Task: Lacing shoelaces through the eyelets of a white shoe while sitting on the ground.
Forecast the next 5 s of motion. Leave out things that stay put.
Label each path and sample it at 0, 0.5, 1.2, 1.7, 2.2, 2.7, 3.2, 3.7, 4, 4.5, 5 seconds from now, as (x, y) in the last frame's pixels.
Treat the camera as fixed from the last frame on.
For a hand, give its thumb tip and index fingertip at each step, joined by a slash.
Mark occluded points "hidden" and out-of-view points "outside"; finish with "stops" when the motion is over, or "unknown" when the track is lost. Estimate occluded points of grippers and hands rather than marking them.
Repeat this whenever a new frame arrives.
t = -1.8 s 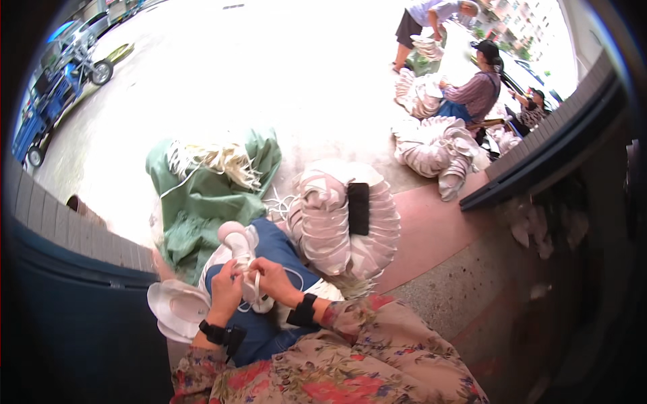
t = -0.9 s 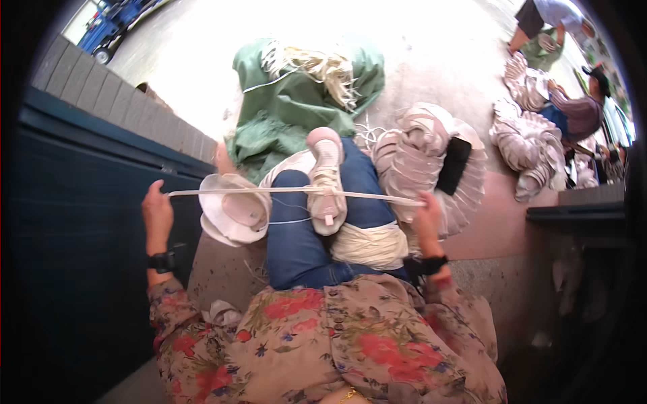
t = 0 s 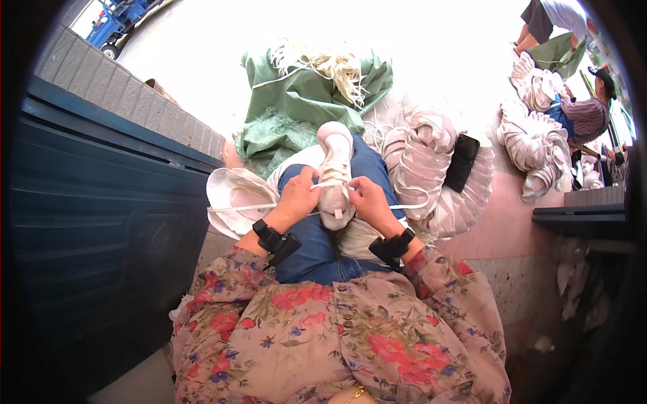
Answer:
left hand: (322, 188)/(317, 173) (324, 181)/(320, 192) (331, 183)/(321, 168) (324, 183)/(321, 166) (320, 185)/(311, 190) (287, 193)/(292, 192) (318, 188)/(321, 178) (161, 108)/(172, 104) (197, 133)/(209, 136) (312, 191)/(313, 191) (316, 184)/(313, 185)
right hand: (350, 191)/(351, 187) (352, 191)/(357, 187) (352, 187)/(352, 176) (349, 186)/(344, 179) (343, 197)/(351, 180) (368, 199)/(368, 193) (527, 162)/(521, 147) (438, 182)/(435, 176) (353, 203)/(354, 203) (355, 187)/(356, 189) (351, 185)/(351, 185)

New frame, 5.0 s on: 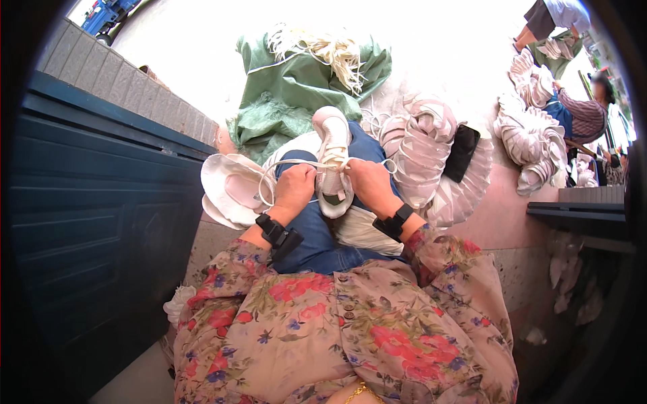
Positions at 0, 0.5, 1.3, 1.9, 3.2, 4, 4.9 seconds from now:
right hand: (350, 171)/(350, 172) (349, 171)/(354, 174) (355, 174)/(350, 170) (541, 105)/(530, 100) (332, 176)/(330, 173) (324, 177)/(328, 175) (360, 181)/(364, 183)

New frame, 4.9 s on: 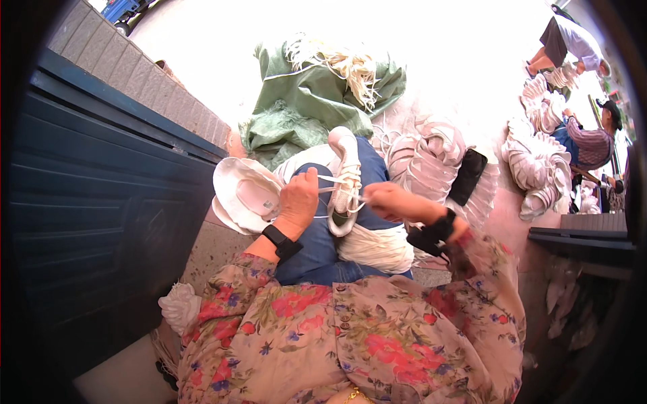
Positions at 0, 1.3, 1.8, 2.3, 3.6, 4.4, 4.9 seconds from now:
flat white shoelace: (346, 182) (363, 184) (342, 182) (340, 182) (347, 180) (347, 176) (349, 172)
left hand: (312, 181)/(312, 176) (305, 108)/(315, 110) (310, 187)/(310, 188) (314, 192)/(313, 191) (330, 192)/(331, 189) (335, 196)/(334, 192) (346, 196)/(346, 191)
right hand: (368, 200)/(371, 202) (541, 151)/(531, 156) (367, 202)/(366, 204) (358, 197)/(360, 195) (359, 199)/(361, 195) (361, 199)/(357, 195) (357, 192)/(356, 191)

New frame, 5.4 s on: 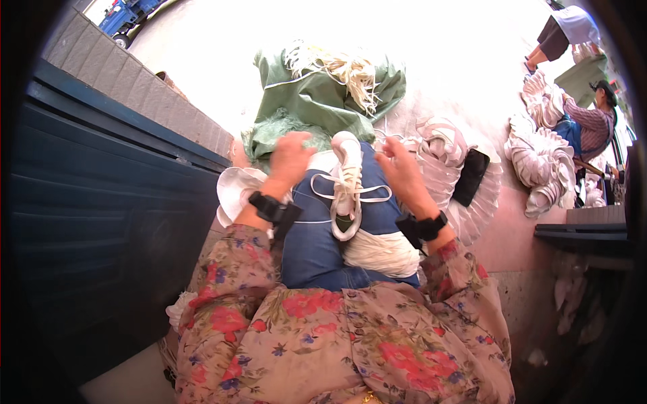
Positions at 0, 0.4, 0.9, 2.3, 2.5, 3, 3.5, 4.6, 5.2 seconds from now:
white and pink shoe upper: (241, 191) (257, 204) (246, 194) (324, 191) (358, 185) (369, 183) (333, 187) (345, 183) (346, 188)
stack of white shoe uppers: (235, 203) (253, 213) (208, 190) (240, 158) (253, 161) (260, 192) stops
left hand: (309, 151)/(304, 139) (233, 194)/(224, 196) (236, 189)/(230, 179) (263, 179)/(264, 179) (309, 178)/(307, 180) (353, 231)/(350, 214) (313, 220)/(314, 208) (342, 233)/(359, 221) (339, 225)/(342, 217)
right hand: (379, 157)/(386, 143) (409, 201)/(408, 197) (249, 240)/(255, 216) (332, 215)/(320, 212) (394, 183)/(375, 169) (397, 171)/(380, 162) (357, 192)/(345, 191) (357, 209)/(368, 196) (359, 213)/(367, 199)

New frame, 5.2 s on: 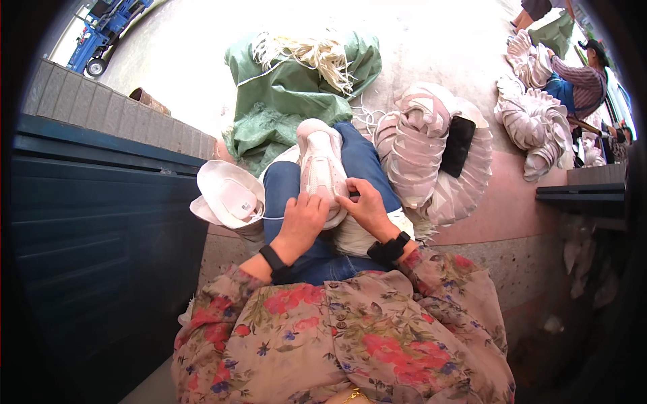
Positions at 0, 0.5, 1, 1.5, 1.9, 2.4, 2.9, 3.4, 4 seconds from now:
flat white shoelace: hidden hidden (371, 200) (332, 189) (328, 160) (325, 160) (323, 160) (320, 160) (325, 162)
left hand: (321, 213)/(322, 205) (331, 223)/(333, 215) (357, 213)/(355, 219) (330, 185)/(332, 192) (323, 162)/(312, 159) stops
right hand: (341, 198)/(347, 183) (376, 233)/(374, 229) (394, 198)/(392, 197) (330, 191)/(326, 190) (337, 156)/(338, 159) (334, 158)/(338, 161) (329, 156)/(333, 160) (324, 161)/(324, 169) (333, 159)/(334, 169)

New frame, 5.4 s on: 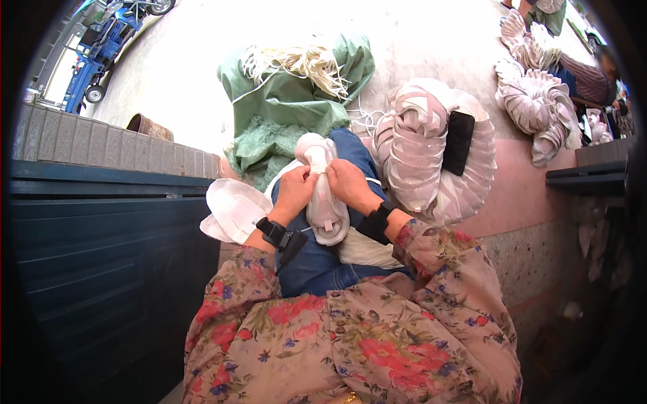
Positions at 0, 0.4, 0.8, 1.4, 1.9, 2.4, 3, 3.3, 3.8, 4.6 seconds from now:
flat white shoelace: (318, 171) (323, 171) (320, 170) (318, 171) (316, 168) (287, 178) (322, 174) (330, 173) (327, 172) (319, 174)
left hand: (317, 174)/(313, 170) (319, 174)/(311, 174) (318, 172)/(312, 172) (316, 176)/(312, 172) (314, 176)/(309, 171) (108, 207)/(110, 206) (156, 194)/(158, 191) (319, 183)/(321, 182) (324, 176)/(326, 176) (306, 189)/(309, 190)
right hand: (329, 169)/(331, 172) (334, 169)/(337, 171) (330, 169)/(334, 173) (330, 168)/(329, 165) (320, 174)/(321, 165) (344, 191)/(349, 176) (577, 142)/(574, 123) (354, 191)/(352, 190) (336, 173)/(336, 173) (331, 182)/(341, 174)

